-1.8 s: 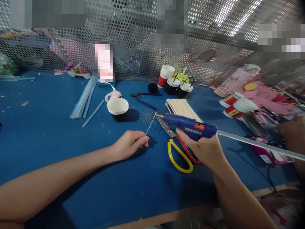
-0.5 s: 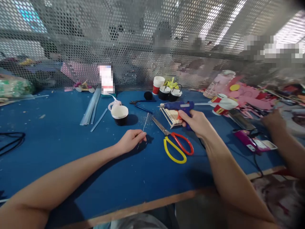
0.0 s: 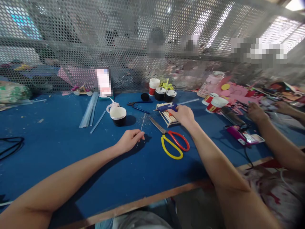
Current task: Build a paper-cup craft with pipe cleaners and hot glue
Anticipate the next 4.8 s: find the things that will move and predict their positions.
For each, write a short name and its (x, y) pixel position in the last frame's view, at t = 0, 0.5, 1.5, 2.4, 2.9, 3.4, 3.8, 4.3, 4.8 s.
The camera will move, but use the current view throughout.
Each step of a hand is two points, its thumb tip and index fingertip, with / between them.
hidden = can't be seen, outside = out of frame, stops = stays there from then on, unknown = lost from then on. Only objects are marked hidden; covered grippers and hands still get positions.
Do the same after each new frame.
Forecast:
thin silver wire: (143, 123) (148, 121) (146, 130) stops
left hand: (144, 132)/(143, 140) (147, 134)/(147, 139) (143, 130)/(143, 130) stops
right hand: (170, 109)/(175, 112) (149, 119)/(147, 120) (147, 133)/(146, 129) (149, 129)/(147, 130) (148, 133)/(146, 132) (146, 133)/(146, 135) (147, 133)/(147, 135) (148, 132)/(147, 136) (149, 131)/(148, 135)

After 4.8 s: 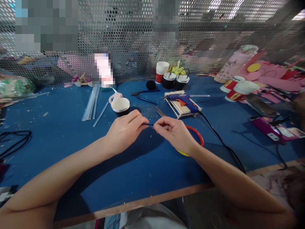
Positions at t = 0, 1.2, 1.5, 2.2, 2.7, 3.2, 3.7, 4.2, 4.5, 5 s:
left hand: (147, 125)/(147, 122) (147, 127)/(148, 127) (146, 127)/(147, 128) (149, 130)/(150, 131) (150, 130)/(151, 129) (150, 131)/(152, 130) (148, 129)/(150, 128) (149, 129)/(150, 130) (150, 132)/(151, 131) (148, 130)/(149, 131)
right hand: (155, 126)/(154, 130) (155, 132)/(155, 137) (155, 132)/(155, 137) (157, 129)/(156, 133) (155, 128)/(156, 131) (156, 127)/(157, 131) (155, 129)/(155, 133) stops

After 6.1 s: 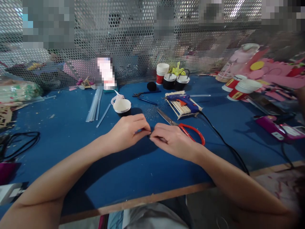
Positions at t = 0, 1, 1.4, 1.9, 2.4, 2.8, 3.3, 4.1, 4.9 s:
thin silver wire: (151, 134) (153, 127) (153, 130) (153, 127) (152, 132) (153, 127) (152, 133) stops
black yarn strand: (151, 134) (152, 127) (153, 130) (153, 126) (151, 132) (153, 127) (152, 133) stops
right hand: (154, 137)/(154, 142) (156, 129)/(156, 132) (157, 132)/(155, 137) (157, 127)/(157, 131) (157, 134)/(156, 139) (157, 128)/(157, 131) (156, 135)/(157, 140) stops

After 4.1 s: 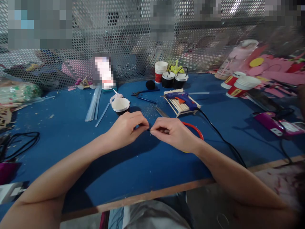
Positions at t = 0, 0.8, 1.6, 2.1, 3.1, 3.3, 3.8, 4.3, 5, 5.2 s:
thin silver wire: (150, 130) (152, 131) (152, 126) (151, 124) (152, 122) (152, 121) (154, 119) (157, 137) (158, 153) (154, 151)
black yarn strand: (150, 129) (152, 130) (152, 126) (151, 123) (151, 122) (152, 136) (148, 137) (145, 134) (146, 145) (145, 145)
left hand: (148, 126)/(147, 128) (150, 130)/(148, 132) (150, 128)/(150, 129) (150, 126)/(148, 127) (151, 125)/(149, 127) (152, 125)/(150, 127) (158, 121)/(152, 118) (154, 118)/(150, 119) (162, 132)/(157, 135) (161, 131)/(157, 133)
right hand: (154, 131)/(154, 135) (155, 132)/(155, 137) (157, 125)/(155, 130) (155, 125)/(153, 126) (153, 123)/(153, 123) (154, 122)/(152, 122) (156, 120)/(155, 119) (153, 125)/(153, 122) (155, 126)/(158, 129) (155, 124)/(159, 128)

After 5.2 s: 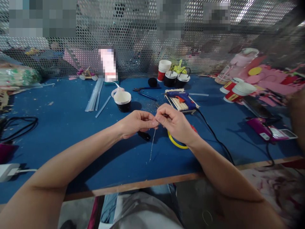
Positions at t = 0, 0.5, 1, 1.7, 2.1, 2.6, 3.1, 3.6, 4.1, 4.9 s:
thin silver wire: (153, 141) (156, 141) (182, 113) (150, 135) (149, 138) (148, 138) (147, 136) (146, 140) (142, 136) (138, 137)
black yarn strand: (144, 135) (154, 120) (148, 113) (146, 130) (157, 123) (155, 115) (153, 117) (137, 132) stops
left hand: (161, 123)/(157, 126) (154, 124)/(150, 126) (121, 129)/(120, 130) (157, 112)/(154, 119) (161, 115)/(161, 123) (155, 116)/(153, 118) (157, 118)/(152, 120) (158, 121)/(152, 123) (158, 121)/(152, 123) (158, 121)/(152, 118)
right hand: (156, 116)/(159, 121) (161, 110)/(161, 116) (201, 80)/(197, 91) (162, 109)/(162, 114) (160, 110)/(160, 115) (158, 112)/(159, 117) (157, 112)/(158, 117) (158, 113)/(154, 113) (156, 115)/(157, 118) (156, 116)/(157, 118)

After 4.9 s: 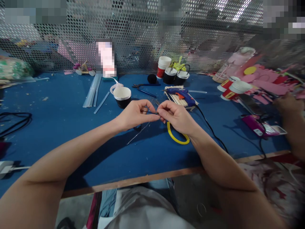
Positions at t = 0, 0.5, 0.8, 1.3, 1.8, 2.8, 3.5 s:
thin silver wire: (140, 132) (152, 115) (129, 133) (128, 132) (151, 111) (153, 111) (133, 130)
black yarn strand: (138, 128) (150, 113) (149, 113) (150, 113) (150, 111) (151, 111) (139, 123)
left hand: (159, 116)/(153, 114) (158, 116)/(154, 118) (158, 116)/(152, 116) (159, 116)/(152, 115) (153, 114)/(152, 116) (154, 113)/(153, 116) (154, 107)/(148, 110)

